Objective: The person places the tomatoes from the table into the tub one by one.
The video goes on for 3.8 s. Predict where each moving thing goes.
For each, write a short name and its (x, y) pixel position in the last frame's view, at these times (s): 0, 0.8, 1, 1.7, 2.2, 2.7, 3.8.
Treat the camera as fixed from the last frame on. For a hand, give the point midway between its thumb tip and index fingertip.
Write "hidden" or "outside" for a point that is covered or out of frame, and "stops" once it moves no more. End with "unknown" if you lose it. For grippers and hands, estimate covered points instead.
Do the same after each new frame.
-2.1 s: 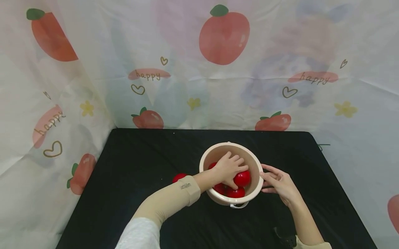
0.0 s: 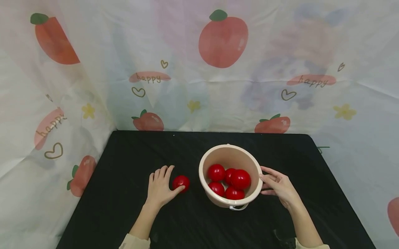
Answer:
red tomato: (181, 183) (181, 183) (181, 184) (181, 175) (197, 154) (223, 171) hidden
left hand: (186, 175) (188, 184) (189, 183) (188, 173) (204, 154) (230, 170) unknown

